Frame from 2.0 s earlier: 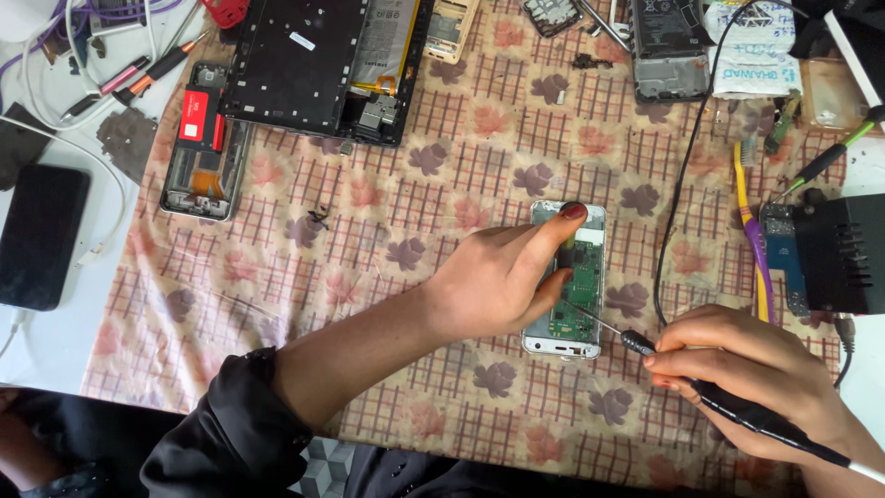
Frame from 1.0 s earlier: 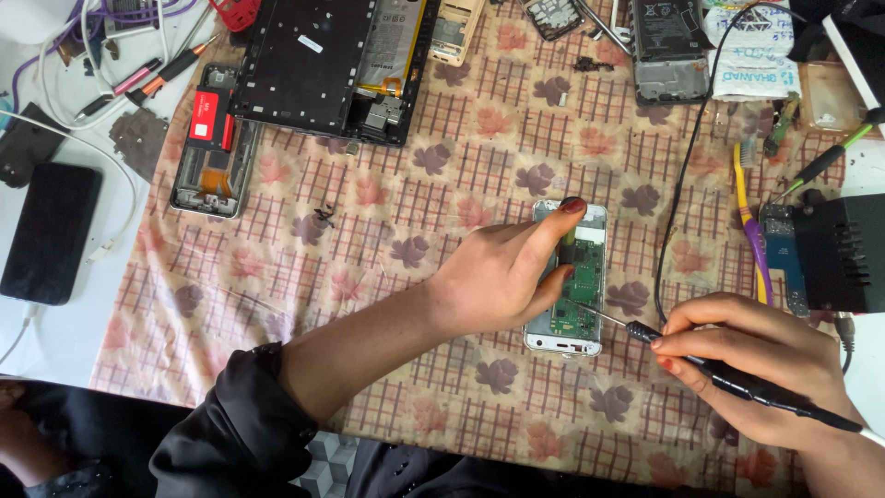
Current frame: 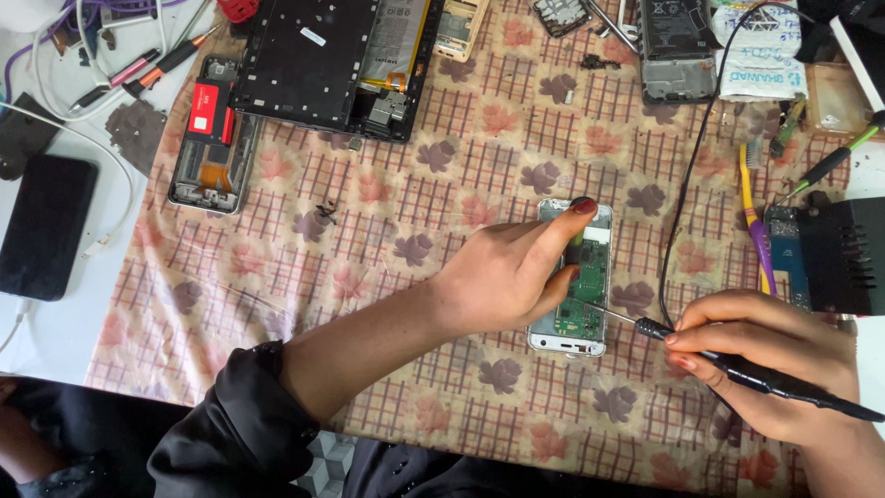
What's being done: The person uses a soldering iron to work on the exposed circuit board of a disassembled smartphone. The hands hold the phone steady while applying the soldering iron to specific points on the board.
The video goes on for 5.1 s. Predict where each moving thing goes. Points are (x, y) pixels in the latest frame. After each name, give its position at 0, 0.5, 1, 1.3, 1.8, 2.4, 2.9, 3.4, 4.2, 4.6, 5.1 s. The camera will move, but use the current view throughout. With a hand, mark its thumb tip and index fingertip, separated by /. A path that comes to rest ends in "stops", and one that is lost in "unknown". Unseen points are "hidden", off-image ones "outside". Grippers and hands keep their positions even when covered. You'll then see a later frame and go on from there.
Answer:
black soldering iron: (730, 364) (728, 369) (728, 370) (728, 369) (733, 349) (732, 337) (734, 347) (730, 346) (730, 346) (728, 348) (731, 334)
right hand: (682, 357)/(681, 338) (678, 361)/(677, 342) (681, 367)/(676, 346) (682, 364)/(677, 346) (682, 339)/(683, 325) (685, 333)/(685, 318) (684, 339)/(686, 324) (683, 338)/(683, 324) (680, 337)/(682, 325) (679, 339)/(681, 325) (678, 322)/(690, 314)

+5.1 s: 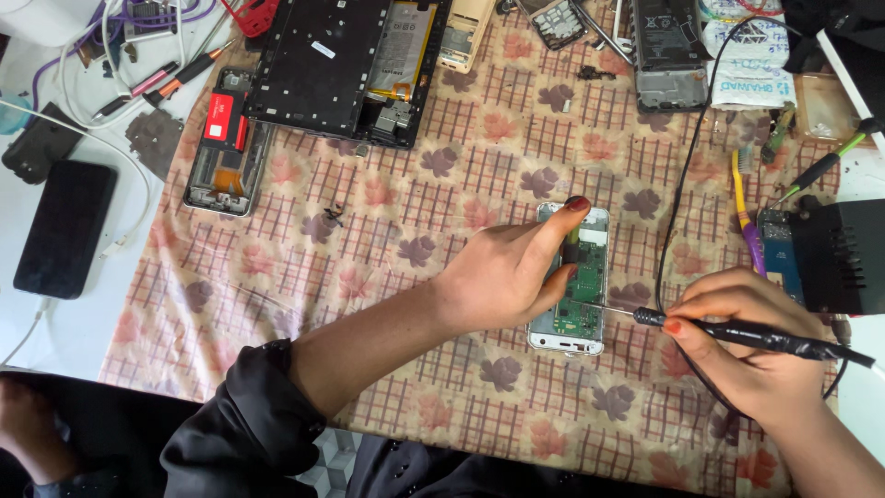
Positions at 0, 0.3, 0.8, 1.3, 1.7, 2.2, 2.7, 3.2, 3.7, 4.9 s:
black soldering iron: (725, 332) (725, 312) (719, 302) (717, 308) (721, 313) (713, 342) (698, 356) (690, 359) (690, 361) (704, 340)
left hand: (568, 268)/(576, 200) (568, 268)/(576, 199) (564, 264)/(570, 198) (566, 267)/(574, 199) (567, 266)/(576, 200) (565, 265)/(573, 197) (565, 264)/(581, 208) (567, 277)/(587, 244) (565, 273)/(588, 235) (566, 270)/(592, 224)
right hand: (673, 322)/(684, 313) (682, 312)/(681, 300) (683, 300)/(681, 300) (685, 311)/(678, 307) (686, 312)/(682, 311) (654, 332)/(658, 326) (651, 343)/(662, 325) (644, 350)/(658, 332) (646, 353)/(656, 336) (668, 335)/(669, 320)

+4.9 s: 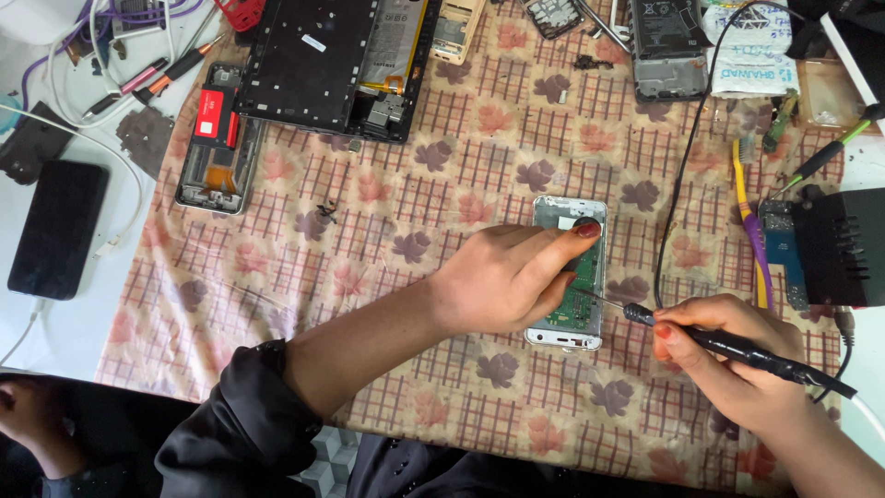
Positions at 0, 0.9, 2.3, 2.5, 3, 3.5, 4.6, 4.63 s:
black soldering iron: (705, 339) (697, 353) (709, 320) (702, 345) stops

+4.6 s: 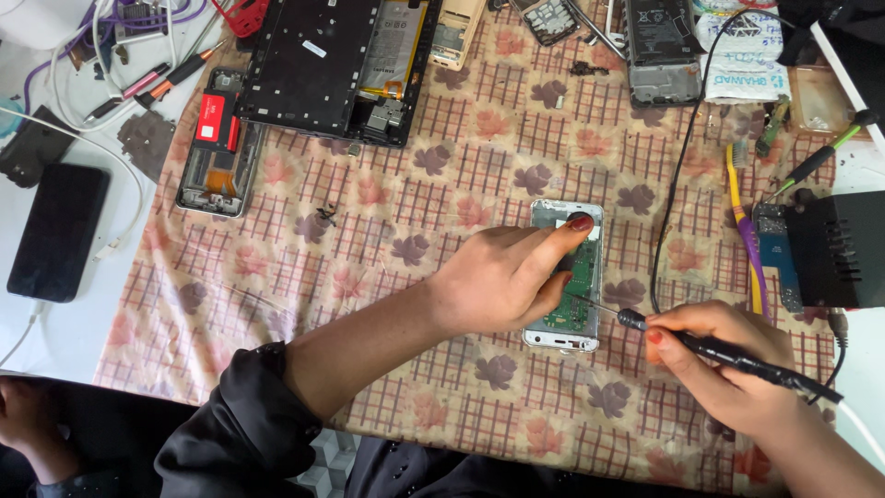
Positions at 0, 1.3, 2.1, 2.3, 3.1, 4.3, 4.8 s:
black soldering iron: (698, 344) (710, 318) (696, 343) (694, 345) (711, 314) (700, 321) (695, 327)
right hand: (659, 340)/(662, 324) (676, 320)/(671, 314) (659, 335)/(662, 325) (653, 338)/(659, 325) (679, 313)/(679, 308) (661, 317)/(663, 316) (655, 325)/(659, 318)

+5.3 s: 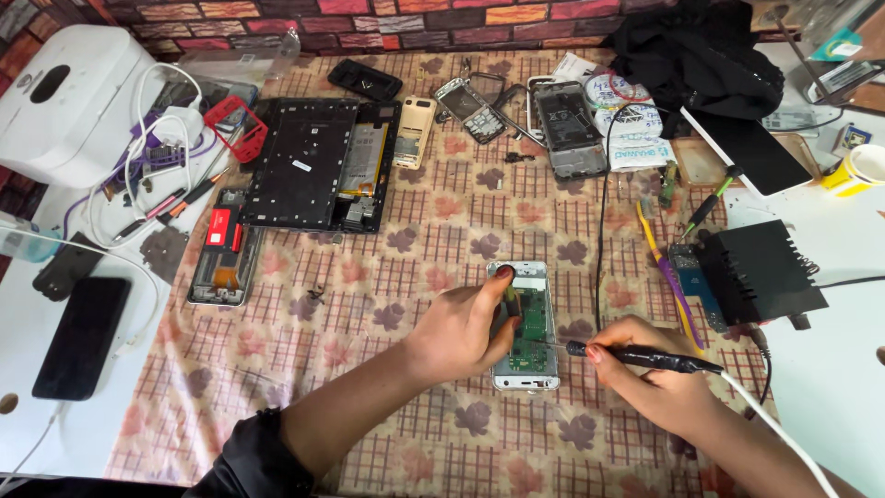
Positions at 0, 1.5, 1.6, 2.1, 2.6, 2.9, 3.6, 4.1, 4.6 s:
right hand: (595, 356)/(597, 350) (603, 353)/(603, 350) (603, 353)/(603, 351) (603, 354)/(603, 351) (604, 354)/(601, 350) (606, 349)/(606, 347) (612, 343)/(613, 343) stops

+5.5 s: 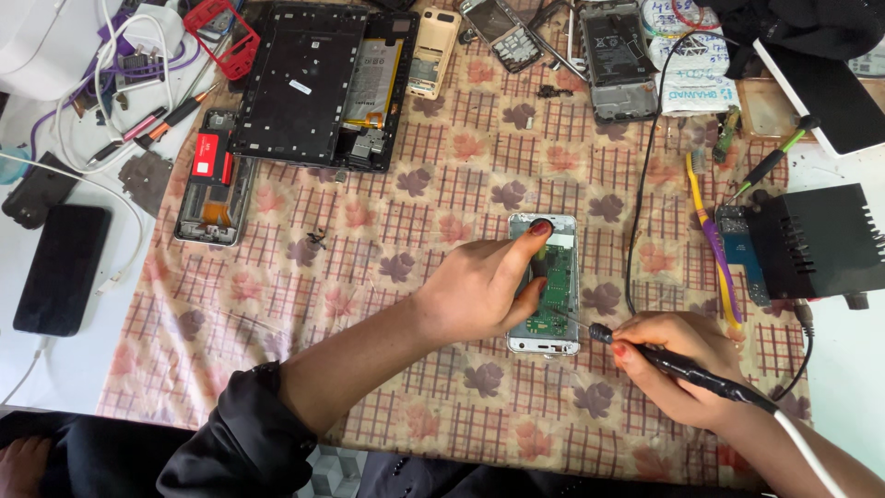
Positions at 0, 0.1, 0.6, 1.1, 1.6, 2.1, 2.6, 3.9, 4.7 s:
black soldering iron: (655, 357) (655, 358) (657, 355) (654, 353) (655, 357) (659, 352) (655, 354) (661, 339) (648, 354)
right hand: (621, 350)/(629, 339) (620, 351)/(629, 338) (623, 348)/(629, 337) (619, 350)/(627, 334) (619, 349)/(625, 338) (624, 348)/(628, 335) (620, 349)/(625, 336) (627, 333)/(630, 327) (614, 349)/(623, 335)

